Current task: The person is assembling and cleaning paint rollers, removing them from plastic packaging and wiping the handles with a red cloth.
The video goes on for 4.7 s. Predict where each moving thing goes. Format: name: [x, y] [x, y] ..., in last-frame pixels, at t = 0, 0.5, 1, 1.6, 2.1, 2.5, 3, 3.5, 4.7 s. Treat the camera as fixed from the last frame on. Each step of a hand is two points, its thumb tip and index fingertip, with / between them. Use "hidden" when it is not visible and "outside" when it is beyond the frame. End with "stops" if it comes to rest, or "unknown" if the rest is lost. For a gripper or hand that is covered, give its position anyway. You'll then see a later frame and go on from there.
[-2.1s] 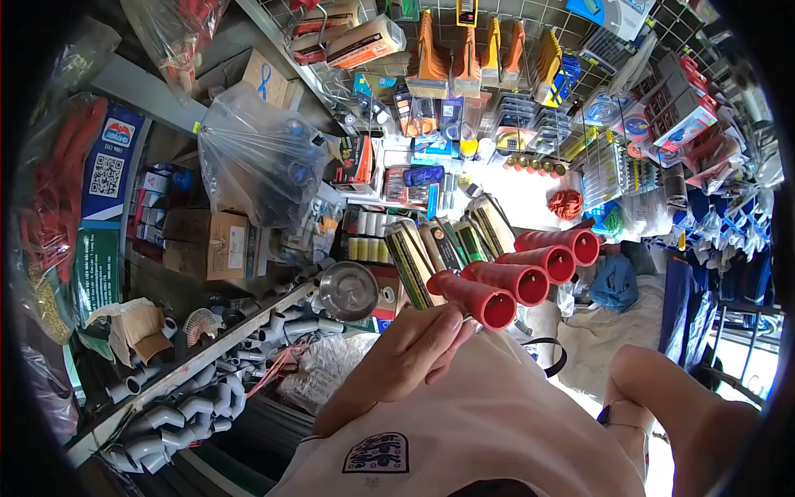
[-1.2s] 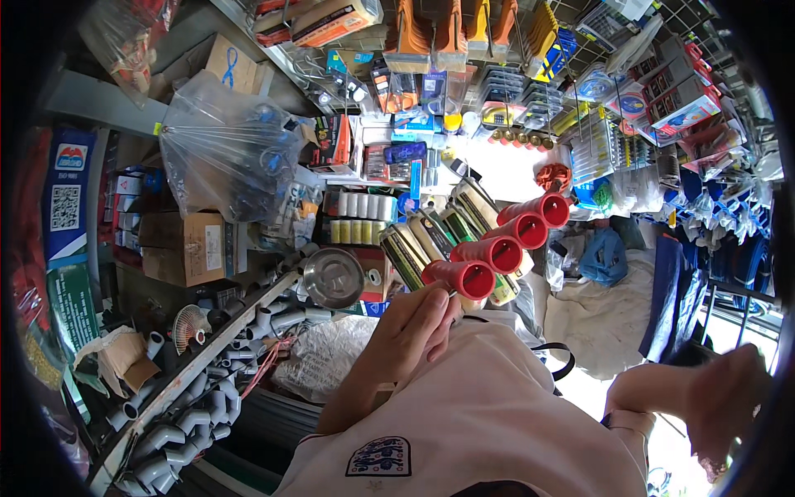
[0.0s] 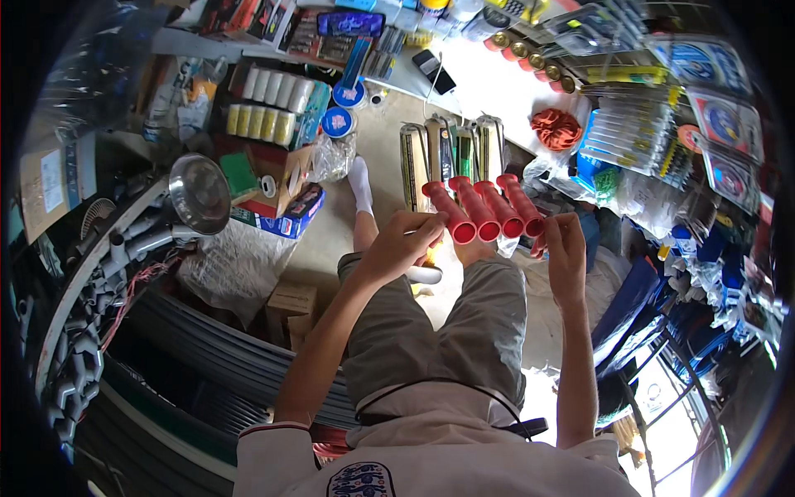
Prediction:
wrapped paint roller with red handle: [416, 171] [401, 165] [393, 139] [409, 155] [407, 170] hidden hidden hidden hidden
bunch of red-handled paint rollers: [467, 159] [433, 168] [419, 142] [429, 159] [429, 172] [427, 174] [428, 174] [428, 172] [421, 178]
thin metal rod: [494, 229] [449, 195] [431, 161] [430, 160] [425, 154] [394, 150] [396, 150] [457, 158] [530, 243]
left hand: [442, 216]/[432, 246] [424, 181]/[415, 197] [403, 155]/[397, 162] [395, 164]/[395, 160] [399, 157]/[399, 140] [432, 166]/[440, 147] [436, 162]/[440, 148] [432, 158]/[437, 147] [436, 167]/[448, 149]
right hand: [551, 219]/[546, 224] [480, 197]/[478, 201] [458, 163]/[458, 167] [457, 172]/[457, 166] [447, 167]/[451, 159] [441, 164]/[446, 150] [447, 164]/[452, 155] [474, 167]/[477, 158] [529, 248]/[525, 250]

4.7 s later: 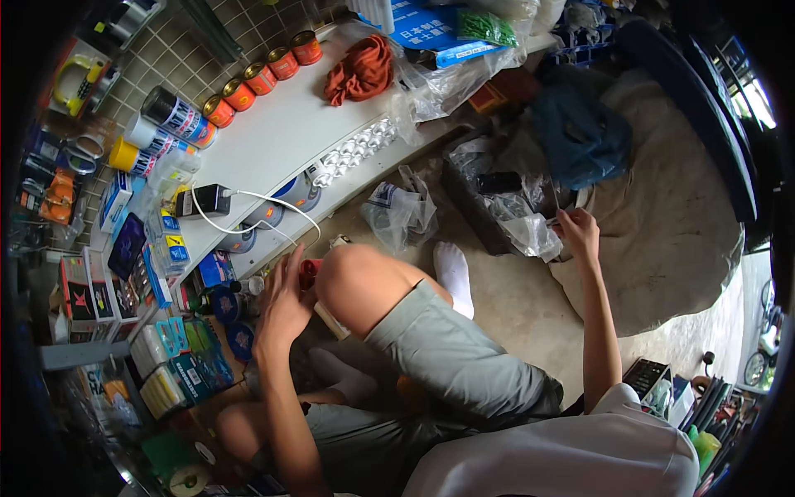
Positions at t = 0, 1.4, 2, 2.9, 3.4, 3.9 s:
wrapped paint roller with red handle: hidden [311, 336] [297, 348] [281, 354] [247, 290] [241, 270]
left hand: [316, 286]/[299, 250] [300, 273]/[294, 250] [284, 280]/[276, 258] [260, 310]/[253, 290] [263, 307]/[261, 316] [241, 283]/[281, 253]
right hand: [561, 209]/[562, 217] [401, 254]/[408, 266] [438, 221]/[449, 241] [375, 261]/[369, 250] [357, 314]/[360, 298] [402, 331]/[402, 310]

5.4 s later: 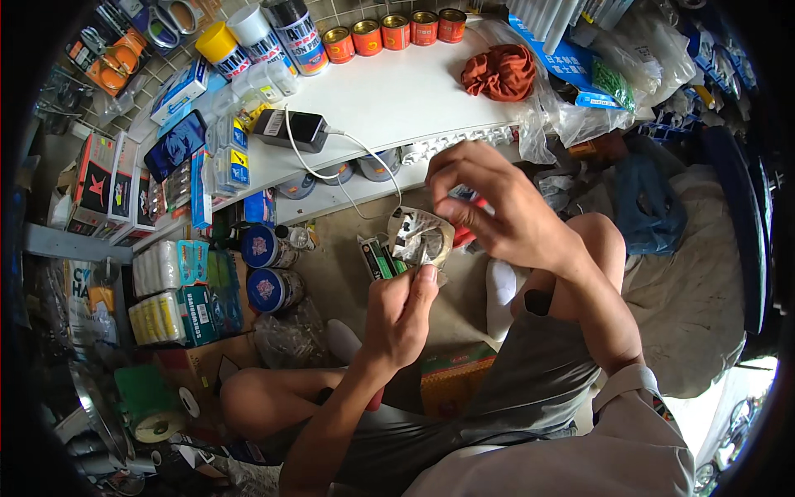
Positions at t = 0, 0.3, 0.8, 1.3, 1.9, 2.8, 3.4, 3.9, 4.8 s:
wrapped paint roller with red handle: [419, 236] [415, 235] [422, 234] [405, 232] [366, 203] [372, 219] [399, 229] stops
left hand: [430, 268]/[427, 300] [436, 270]/[430, 302] [430, 265]/[427, 301] [420, 259]/[421, 292] [273, 242]/[300, 294] [375, 246]/[369, 267] [398, 252]/[391, 272] [401, 254]/[394, 276] [395, 256]/[387, 281]
right hand: [440, 219]/[438, 205] [448, 238]/[443, 220] [446, 215]/[445, 204] [444, 250]/[436, 235] [451, 168]/[447, 142] [413, 263]/[409, 245] [420, 232]/[414, 210] [424, 223]/[430, 212] [426, 209]/[424, 204]

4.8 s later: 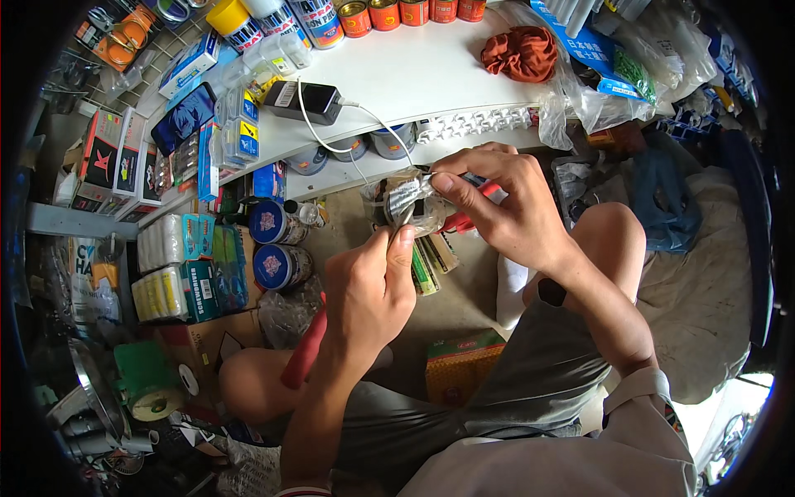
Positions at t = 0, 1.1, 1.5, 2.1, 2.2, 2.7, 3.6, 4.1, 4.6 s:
wrapped paint roller with red handle: [414, 205] [330, 157] [323, 157] [345, 150] [326, 151] [379, 148] [382, 185] [396, 190] [355, 201]
red-orange cloth: [519, 53] [519, 53] [519, 53] [519, 53] [519, 53] [505, 57] [363, 143] [370, 158] [442, 245]
left hand: [409, 231]/[400, 257] [188, 221]/[217, 263] [223, 212]/[231, 248] [239, 201]/[247, 230] [224, 201]/[238, 231] [275, 173]/[304, 222] [390, 196]/[387, 236] [415, 229]/[404, 262] [278, 156]/[294, 158]
right hand: [444, 182]/[442, 177] [495, 105]/[453, 133] [461, 204]/[453, 155] [465, 183]/[470, 143] [478, 150]/[480, 123] [511, 73]/[512, 63] [355, 102]/[335, 127] [379, 100]/[355, 155] [352, 174]/[380, 177]

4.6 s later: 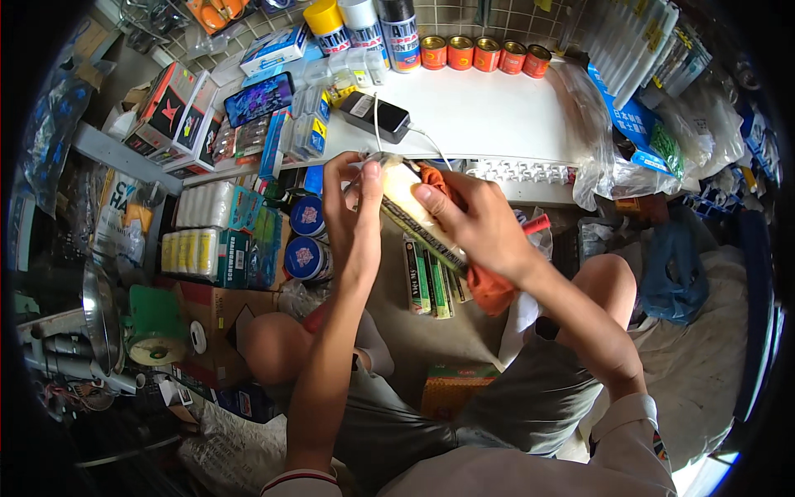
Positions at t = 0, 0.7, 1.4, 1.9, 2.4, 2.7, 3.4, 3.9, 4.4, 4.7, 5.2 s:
wrapped paint roller with red handle: [416, 214] [393, 213] [435, 231] [387, 218] [473, 259] [426, 232] [449, 259] [428, 254] [443, 277] [442, 265] [452, 222]
red-orange cloth: [478, 267] [433, 209] [461, 174] [448, 236] [509, 268] [456, 215] [487, 241] [487, 270] [478, 260] [456, 191] [470, 155]
left hand: [363, 159]/[372, 164] [349, 157]/[360, 155] [444, 199]/[426, 163] [322, 151]/[323, 151] [449, 200]/[445, 182] [356, 161]/[361, 157] [383, 176]/[389, 164] [362, 172]/[370, 164] [388, 183]/[395, 171] [383, 177]/[394, 190] [434, 206]/[410, 172]
right hand: [421, 191]/[438, 200] [417, 215]/[427, 187] [444, 178]/[444, 191] [427, 228]/[447, 243] [466, 168]/[437, 204] [431, 217]/[430, 237] [431, 185]/[411, 240] [432, 231]/[420, 258] [422, 180]/[402, 219] [426, 174]/[426, 215] [469, 139]/[452, 160]

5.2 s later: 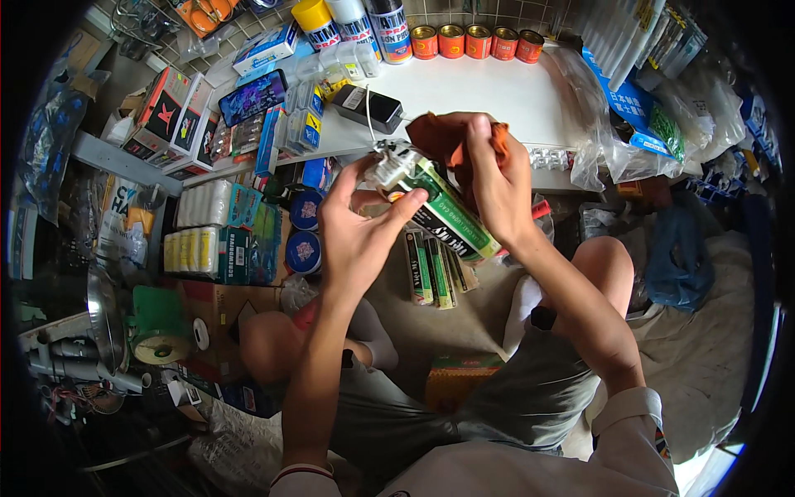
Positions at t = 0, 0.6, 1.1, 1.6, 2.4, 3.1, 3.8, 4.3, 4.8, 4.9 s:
wrapped paint roller with red handle: [441, 209] [446, 222] [465, 246] [418, 222] [389, 214] [410, 223] [409, 199] [406, 208] [410, 197] [416, 206]
red-orange cloth: [453, 139] [436, 164] [456, 171] [432, 190] [454, 238] [412, 191] [480, 222] [483, 242] [476, 200] [472, 204]
left hand: [422, 193]/[398, 160] [438, 215]/[410, 181] [433, 208]/[419, 176] [361, 168]/[359, 160] [323, 159]/[333, 152] [368, 160]/[360, 148] [335, 158]/[337, 159] [333, 163]/[334, 159] [371, 169]/[341, 149] [392, 181]/[363, 150]
right hand: [452, 124]/[439, 146] [420, 136]/[436, 180] [430, 154]/[439, 171] [436, 221]/[420, 178] [444, 212]/[408, 191] [416, 211]/[398, 161] [464, 188]/[443, 180] [442, 187]/[427, 208] [463, 204]/[455, 164] [456, 197]/[452, 160]

